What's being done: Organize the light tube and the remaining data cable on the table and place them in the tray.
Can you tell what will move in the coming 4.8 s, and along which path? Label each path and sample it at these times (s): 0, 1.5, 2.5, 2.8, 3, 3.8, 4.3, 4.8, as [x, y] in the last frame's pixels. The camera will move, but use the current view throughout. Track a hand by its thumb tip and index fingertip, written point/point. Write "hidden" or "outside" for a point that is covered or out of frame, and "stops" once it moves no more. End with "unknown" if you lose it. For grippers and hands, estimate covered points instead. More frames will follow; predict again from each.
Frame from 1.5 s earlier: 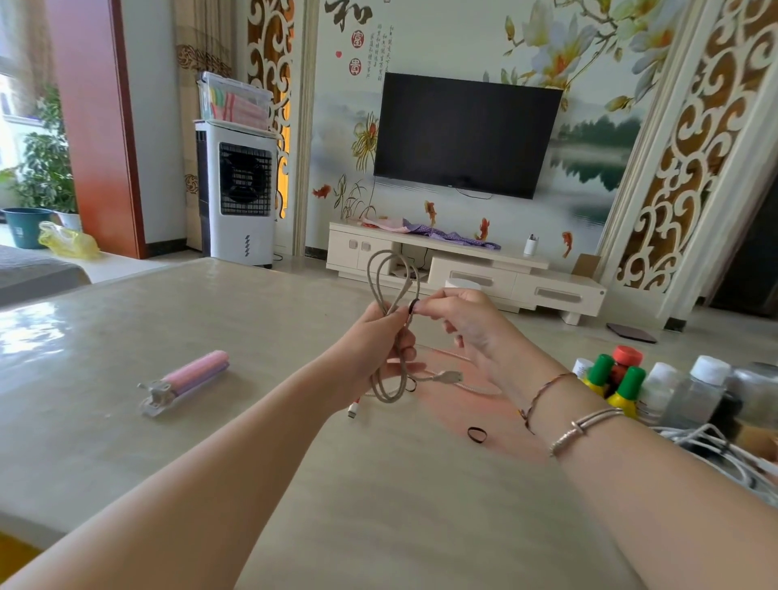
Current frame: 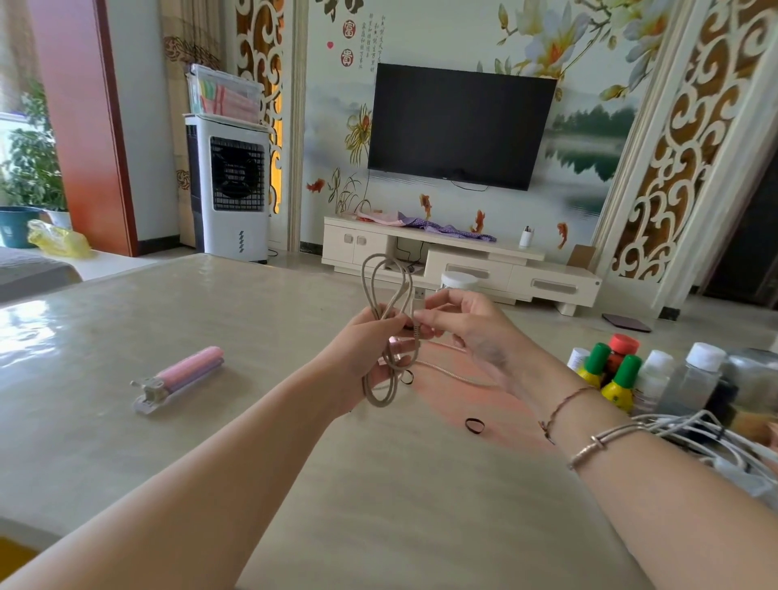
beige data cable: [389, 328] [358, 338] [416, 353] [431, 410] [420, 392] [473, 364] [603, 413] [574, 433]
black elastic band: [410, 324] [400, 335] [456, 328] [437, 370] [434, 372] [514, 369] [712, 424] hidden
left hand: [406, 317]/[406, 318] [389, 318]/[383, 330] [438, 369]/[418, 376] [445, 429]/[422, 434] [436, 414]/[421, 420] [479, 371]/[485, 378] [672, 402]/[639, 391] [657, 439]/[656, 440]
right hand: [413, 315]/[418, 308] [425, 321]/[424, 334] [460, 291]/[420, 308] [420, 365]/[410, 368] [417, 360]/[416, 366] [533, 381]/[523, 348] [740, 423]/[726, 398] [717, 442]/[675, 419]

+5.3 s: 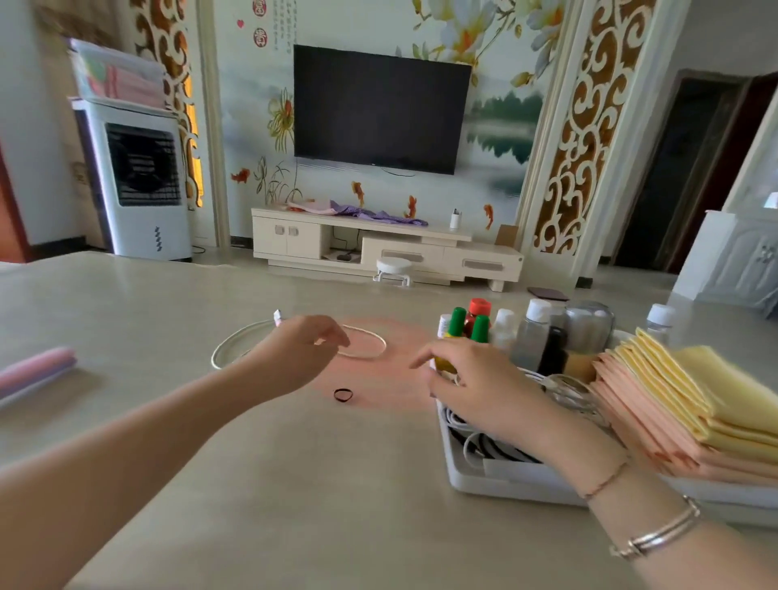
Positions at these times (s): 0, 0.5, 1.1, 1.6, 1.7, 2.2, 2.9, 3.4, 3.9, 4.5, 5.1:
white data cable with pink and red protectors: [261, 337] [261, 337] [261, 350] [266, 338] [264, 335] [279, 337] [243, 364] [245, 366] [227, 320] [213, 270] [245, 282]
black elastic band: [282, 357] [282, 357] [270, 355] [260, 348] [257, 345] hidden hidden hidden hidden hidden hidden
left hand: [327, 341]/[350, 346] [233, 360]/[246, 346] [241, 372]/[243, 360] [254, 356]/[268, 359] [249, 351]/[256, 357] [250, 332]/[249, 339] [174, 326]/[183, 330] [164, 337]/[180, 346] [228, 303]/[204, 319] [184, 269]/[195, 297] [254, 279]/[236, 285]
right hand: [419, 365]/[406, 363] [318, 365]/[308, 355] [271, 354]/[269, 356] [264, 349]/[257, 353] [260, 344]/[257, 348] [299, 320]/[290, 308] [255, 333]/[239, 338] [261, 331]/[251, 334] [238, 271]/[245, 265] [216, 267]/[228, 267] [206, 236]/[221, 240]

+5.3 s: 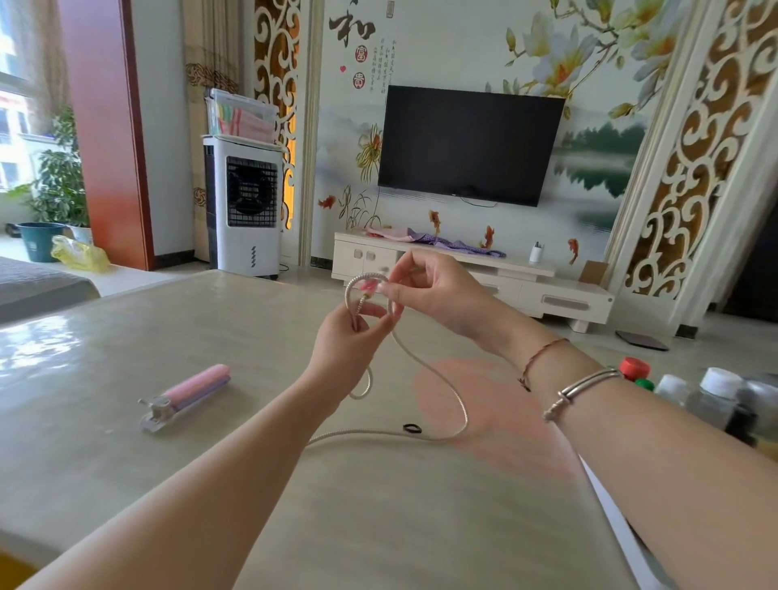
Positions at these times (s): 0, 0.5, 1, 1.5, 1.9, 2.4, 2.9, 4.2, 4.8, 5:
white data cable with pink and red protectors: [387, 322] [365, 332] [343, 334] [376, 364] [365, 353] [387, 358] [374, 350] [353, 341] [363, 355] [363, 358]
black elastic band: hidden [356, 339] hidden hidden hidden hidden hidden [353, 364] [365, 376] [369, 389]
left hand: [397, 306]/[386, 318] [367, 293]/[373, 314] [358, 294]/[351, 315] [405, 349]/[409, 368] [396, 346]/[387, 348] [436, 347]/[423, 366] [398, 329]/[397, 345] [356, 309]/[365, 320] [383, 335]/[384, 342] [380, 344]/[373, 346]
right hand: [376, 287]/[387, 287] [426, 396]/[437, 402] [441, 379]/[434, 375] [398, 359]/[413, 336] [417, 371]/[424, 385] [411, 288]/[415, 310] [412, 332]/[420, 352] [393, 361]/[406, 360] [377, 378]/[380, 373] [374, 377]/[371, 370]

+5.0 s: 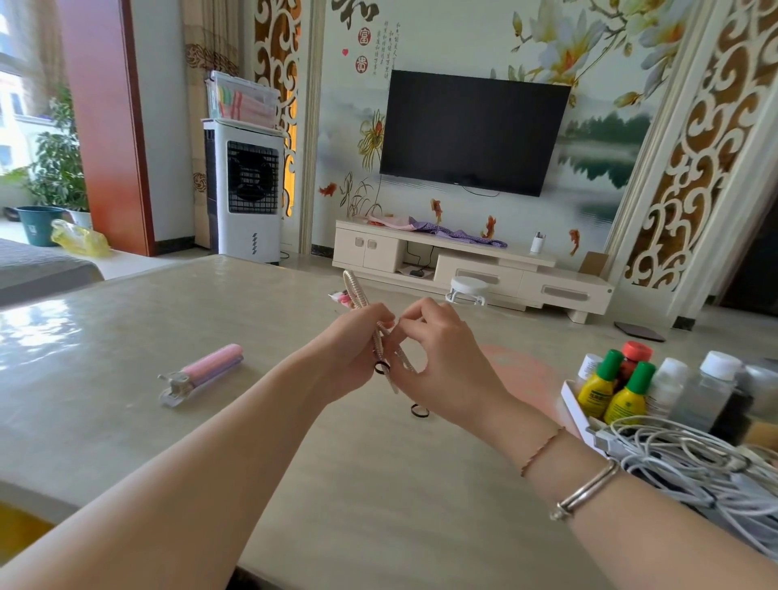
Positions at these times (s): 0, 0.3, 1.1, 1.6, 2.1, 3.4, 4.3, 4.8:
white data cable with pink and red protectors: [376, 337] [376, 336] [403, 343] [395, 326] [393, 322] [422, 375] [399, 355] [391, 374]
black elastic band: [382, 367] [389, 375] [413, 334] [418, 342] [435, 309] [450, 359] [404, 358] [393, 376]
left hand: [392, 325]/[386, 326] [387, 322]/[382, 322] [408, 326]/[418, 332] [406, 307]/[401, 308] [426, 296]/[403, 309] [416, 368]/[406, 377] [434, 354]/[413, 365] [417, 387]/[388, 390]
right hand: [387, 355]/[385, 348] [391, 380]/[396, 371] [408, 325]/[410, 332] [421, 313]/[429, 349] [451, 303]/[442, 280] [437, 345]/[422, 354] [457, 357]/[469, 332] [411, 376]/[389, 342]

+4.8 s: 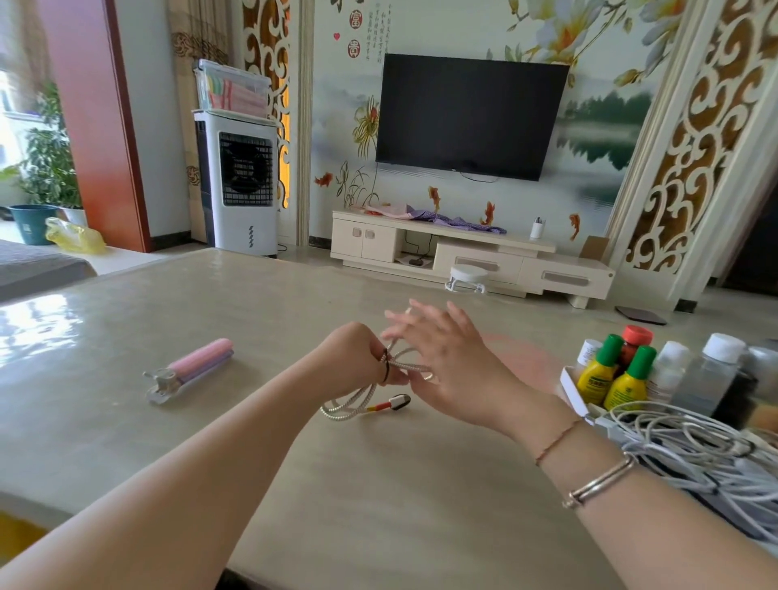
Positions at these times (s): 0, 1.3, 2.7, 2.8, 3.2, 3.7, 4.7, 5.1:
white data cable with pink and red protectors: [383, 365] [376, 342] [637, 341] [695, 371] [727, 422] [729, 460] [708, 427] [708, 427]
black elastic band: [385, 367] [375, 339] hidden hidden hidden [744, 457] hidden hidden
black elastic band: [399, 401] [399, 401] [399, 401] [399, 401] [399, 401] [399, 401] [399, 401] [332, 519]
left hand: [411, 378]/[380, 382] [373, 335]/[356, 325] [641, 311]/[617, 333] [698, 343]/[671, 355] [706, 409]/[705, 387] [725, 437]/[715, 403] [381, 393]/[412, 407] [315, 435]/[328, 446]
right hand: [404, 366]/[380, 332] [425, 333]/[402, 332] [684, 419]/[686, 395] [737, 431]/[755, 413] outside outside/[743, 406] [473, 451]/[452, 454] [330, 494]/[342, 474]

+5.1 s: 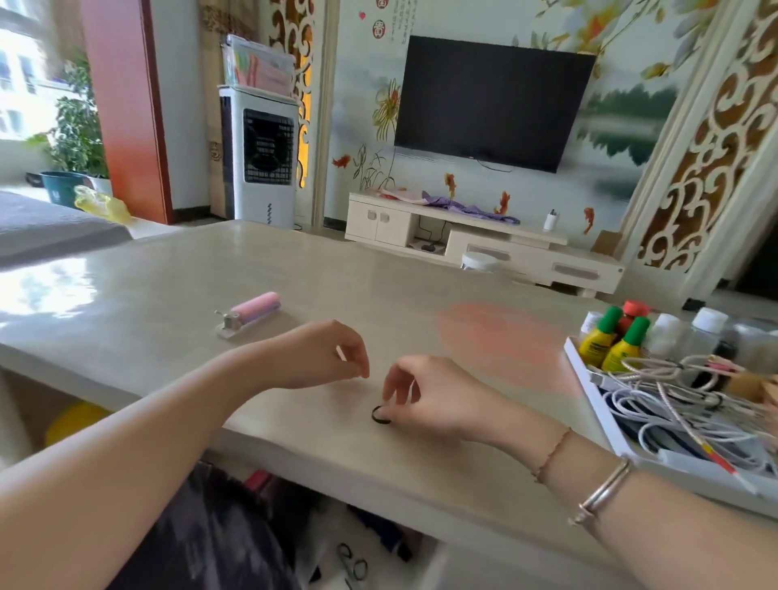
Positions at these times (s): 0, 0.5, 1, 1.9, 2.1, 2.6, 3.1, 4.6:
pink light tube: [249, 313] [249, 313] [249, 313] [249, 313] [249, 313] [257, 312] [403, 279] outside
black elastic band: [382, 415] [594, 362] outside hidden hidden hidden hidden hidden
left hand: [359, 366]/[369, 375] [481, 344]/[496, 355] [727, 432]/[724, 408] [634, 354]/[637, 360] [452, 299]/[460, 305] [254, 320]/[231, 306] [406, 290]/[393, 290] [777, 420]/[697, 334]
right hand: [373, 408]/[381, 396] [581, 358]/[591, 358] [765, 424]/[773, 421] [696, 386]/[685, 383] [548, 342]/[541, 345] [288, 324]/[265, 297] [397, 275]/[416, 261] outside

